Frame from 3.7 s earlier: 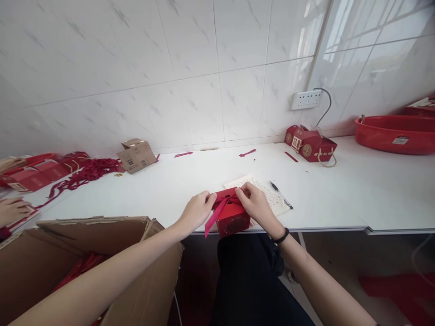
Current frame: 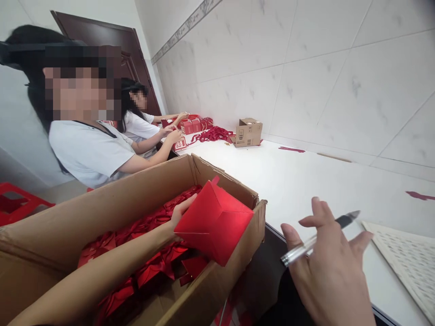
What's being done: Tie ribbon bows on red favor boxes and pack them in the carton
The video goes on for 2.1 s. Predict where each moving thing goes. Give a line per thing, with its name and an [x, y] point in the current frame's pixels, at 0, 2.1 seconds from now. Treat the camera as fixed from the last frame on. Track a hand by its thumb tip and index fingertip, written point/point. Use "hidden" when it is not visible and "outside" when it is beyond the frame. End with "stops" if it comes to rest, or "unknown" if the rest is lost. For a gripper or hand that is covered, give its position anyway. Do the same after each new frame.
clear pen with black grip: [321, 238] [286, 235]
right hand: [271, 234]/[282, 227] [260, 221]/[256, 222]

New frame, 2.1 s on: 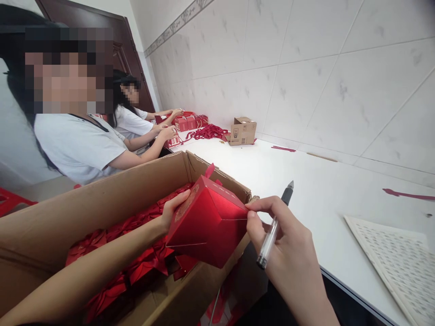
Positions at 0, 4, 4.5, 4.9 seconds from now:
clear pen with black grip: [275, 225] hidden outside outside

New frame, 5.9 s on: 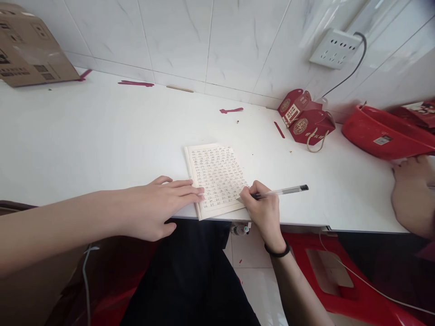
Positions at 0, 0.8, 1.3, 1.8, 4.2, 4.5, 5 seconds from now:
red favor box with ribbon bow and gold lettering: hidden hidden hidden hidden [108, 95] [127, 98] [149, 101]
clear pen with black grip: [276, 193] [284, 192] [291, 194] [316, 165] [240, 158] [240, 155] [240, 154]
left hand: [173, 222]/[203, 200] [171, 223]/[202, 199] [174, 227]/[201, 189] [166, 208]/[188, 179] outside [135, 99]/[109, 77] [150, 94]/[127, 80]
right hand: [246, 190]/[259, 202] [252, 184]/[263, 200] [263, 181]/[265, 194] [279, 146]/[263, 155] [231, 147]/[232, 150] [233, 144]/[235, 145] [245, 144]/[240, 137]

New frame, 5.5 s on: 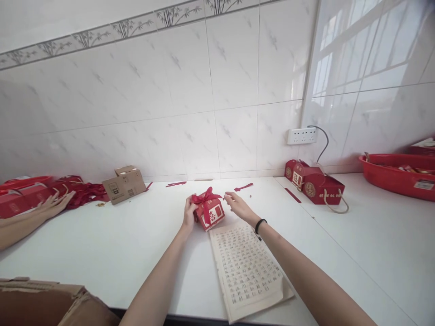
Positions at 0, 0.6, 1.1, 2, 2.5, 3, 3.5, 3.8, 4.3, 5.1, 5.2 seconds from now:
red favor box with ribbon bow and gold lettering: [209, 210] [220, 214] [219, 213] [224, 216] stops
left hand: [199, 205]/[197, 195] [218, 208]/[219, 200] [219, 209]/[220, 210] [223, 215]/[224, 217] [224, 216]/[224, 217] [223, 216]/[225, 217] [224, 216]/[224, 218] [224, 215]/[224, 217] [224, 214]/[224, 214] stops
right hand: [225, 196]/[222, 196] [230, 212]/[232, 217] [229, 221]/[234, 231] [234, 207]/[237, 210] [237, 205]/[236, 204] [233, 209]/[234, 206] [233, 210]/[234, 208] [232, 209]/[236, 210] stops

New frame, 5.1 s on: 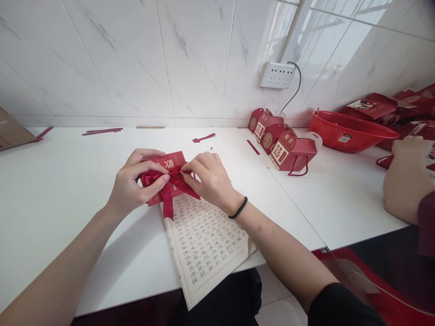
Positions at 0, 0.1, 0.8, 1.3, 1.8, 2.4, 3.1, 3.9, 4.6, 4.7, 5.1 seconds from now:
right hand: [184, 168]/[185, 173] [184, 168]/[185, 173] [186, 166]/[186, 175] [187, 165]/[187, 174] [187, 164]/[188, 174] [184, 164]/[189, 173] [166, 196]/[184, 201] [167, 214]/[174, 224] [160, 203]/[156, 209] [157, 205]/[153, 211] [162, 190]/[163, 192]

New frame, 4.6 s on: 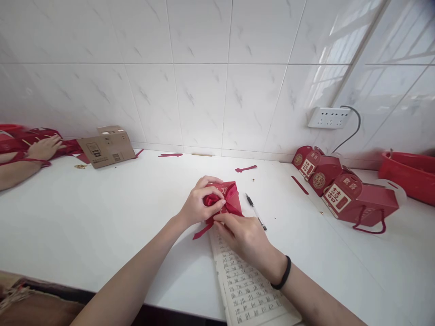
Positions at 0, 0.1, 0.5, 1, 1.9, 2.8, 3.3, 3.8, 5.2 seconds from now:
right hand: [221, 221]/[215, 225] [218, 222]/[213, 227] [222, 210]/[221, 211] [225, 210]/[224, 215] [226, 211]/[225, 216] [226, 212]/[224, 215] [222, 219]/[213, 215] [211, 228]/[201, 226] [212, 222]/[219, 233]

